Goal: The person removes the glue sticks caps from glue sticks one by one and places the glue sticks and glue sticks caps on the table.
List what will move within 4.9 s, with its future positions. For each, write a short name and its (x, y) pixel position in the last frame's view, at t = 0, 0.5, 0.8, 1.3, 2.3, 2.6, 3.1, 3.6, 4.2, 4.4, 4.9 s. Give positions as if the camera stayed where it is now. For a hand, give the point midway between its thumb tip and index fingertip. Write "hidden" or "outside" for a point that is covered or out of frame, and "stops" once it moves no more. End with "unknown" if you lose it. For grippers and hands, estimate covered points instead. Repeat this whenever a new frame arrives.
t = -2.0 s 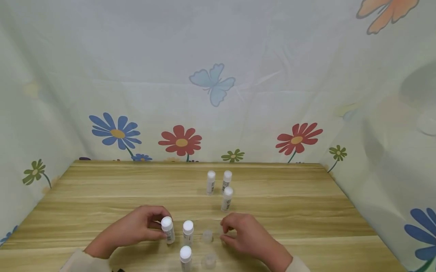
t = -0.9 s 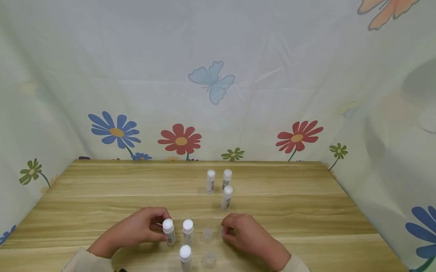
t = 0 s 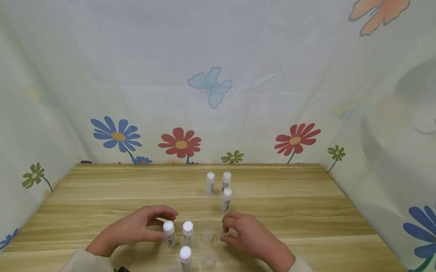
white glue stick: (226, 201) (226, 201) (226, 201) (226, 201) (225, 201) (224, 202) (220, 203) (210, 207) (203, 211) (202, 213) (201, 217)
translucent glue stick cap: (228, 193) (228, 193) (228, 193) (228, 193) (227, 193) (226, 193) (222, 195) (213, 198) (206, 201) (205, 202) (202, 205)
left hand: (180, 221) (194, 203) (202, 198) (214, 195) (218, 197) (217, 197) (212, 200) (211, 200) (211, 207) (210, 209) (210, 211)
right hand: (227, 233) (228, 219) (231, 208) (231, 197) (227, 192) (226, 193) (222, 194) (213, 197) (208, 203) (206, 204) (203, 205)

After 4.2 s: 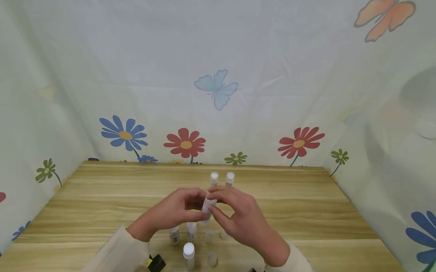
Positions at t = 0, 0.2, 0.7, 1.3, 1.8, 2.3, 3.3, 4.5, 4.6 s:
white glue stick: (207, 210) (206, 212) (205, 215) (203, 222) (201, 229) (193, 225) (172, 235) (170, 255) (171, 254)
translucent glue stick cap: (211, 200) (209, 201) (207, 204) (206, 209) (205, 212) (212, 210) (223, 230) (225, 253) (225, 253)
left hand: (215, 206) (214, 208) (213, 210) (213, 216) (210, 223) (201, 221) (179, 231) (179, 250) (178, 251)
right hand: (212, 202) (210, 203) (208, 204) (207, 210) (208, 214) (215, 213) (225, 233) (228, 254) (228, 254)

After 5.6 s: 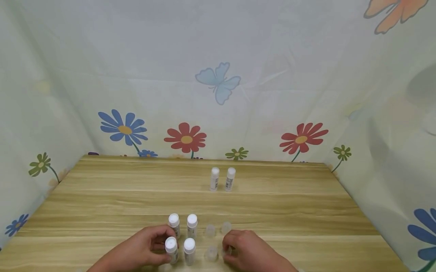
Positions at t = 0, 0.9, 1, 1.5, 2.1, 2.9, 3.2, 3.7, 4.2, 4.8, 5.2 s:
white glue stick: (215, 180) (215, 180) (215, 180) (215, 180) (215, 180) (215, 180) hidden hidden hidden (207, 176) (204, 176)
translucent glue stick cap: (215, 172) (215, 172) (215, 172) (215, 172) hidden hidden hidden hidden hidden (209, 166) (206, 165)
left hand: (180, 247) (162, 217) (163, 208) (176, 190) (194, 176) (209, 172) (212, 173) (216, 174) (217, 177) (215, 172) (211, 173)
right hand: (228, 252) (226, 221) (224, 213) (217, 191) (214, 175) (207, 168) (207, 168) (212, 170) (211, 169) (210, 163) (207, 163)

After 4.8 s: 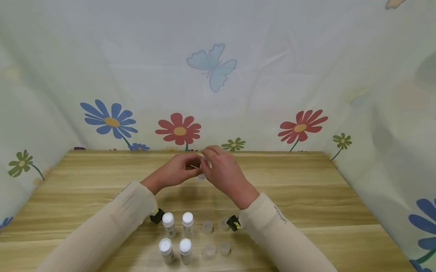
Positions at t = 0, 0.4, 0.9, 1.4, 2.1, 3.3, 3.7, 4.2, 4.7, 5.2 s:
white glue stick: (202, 171) (199, 171) (196, 179) (195, 194) (192, 220) (185, 223) (170, 192) (168, 193) (169, 202) (167, 203)
translucent glue stick cap: (204, 161) (201, 161) (197, 167) (195, 182) (191, 206) (190, 203) (196, 187) (200, 192) (202, 207) (204, 210)
left hand: (211, 166) (207, 168) (203, 175) (201, 190) (198, 213) (189, 217) (176, 190) (175, 192) (176, 201) (174, 203)
right hand: (205, 157) (202, 158) (197, 165) (194, 180) (191, 206) (191, 203) (200, 191) (203, 195) (205, 205) (207, 210)

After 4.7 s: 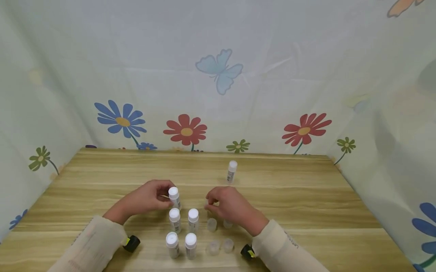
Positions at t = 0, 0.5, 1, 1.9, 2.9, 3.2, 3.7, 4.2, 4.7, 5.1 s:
white glue stick: (232, 172) (232, 172) (232, 172) (232, 172) (232, 172) (232, 172) (235, 170) (235, 170) (234, 164) (233, 157)
translucent glue stick cap: (233, 165) (233, 165) (233, 165) (233, 165) (233, 165) (233, 165) (233, 165) (233, 165) (232, 158) (231, 149)
left hand: (182, 198) (180, 200) (179, 201) (188, 184) (223, 164) (227, 163) (230, 162) (233, 165) (234, 162) (234, 155)
right hand: (210, 203) (211, 208) (211, 209) (217, 196) (235, 173) (235, 170) (233, 165) (232, 165) (232, 158) (231, 149)

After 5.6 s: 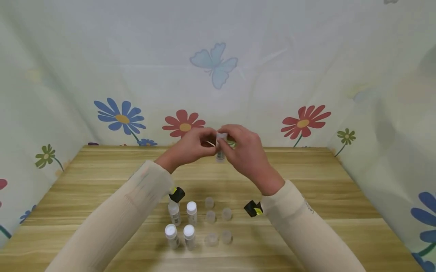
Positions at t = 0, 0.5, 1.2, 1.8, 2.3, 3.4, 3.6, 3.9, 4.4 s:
white glue stick: (221, 147) (211, 158) (203, 194) (200, 201) (200, 207) (192, 184) (193, 187) (192, 189) (193, 191)
translucent glue stick cap: (222, 138) (211, 146) (205, 181) (201, 187) (203, 190) (221, 192) (221, 194) (221, 197) (222, 199)
left hand: (225, 146) (217, 155) (212, 187) (208, 195) (207, 201) (198, 182) (197, 184) (196, 186) (198, 190)
right hand: (222, 137) (212, 146) (204, 181) (201, 190) (206, 193) (222, 192) (223, 195) (223, 198) (223, 200)

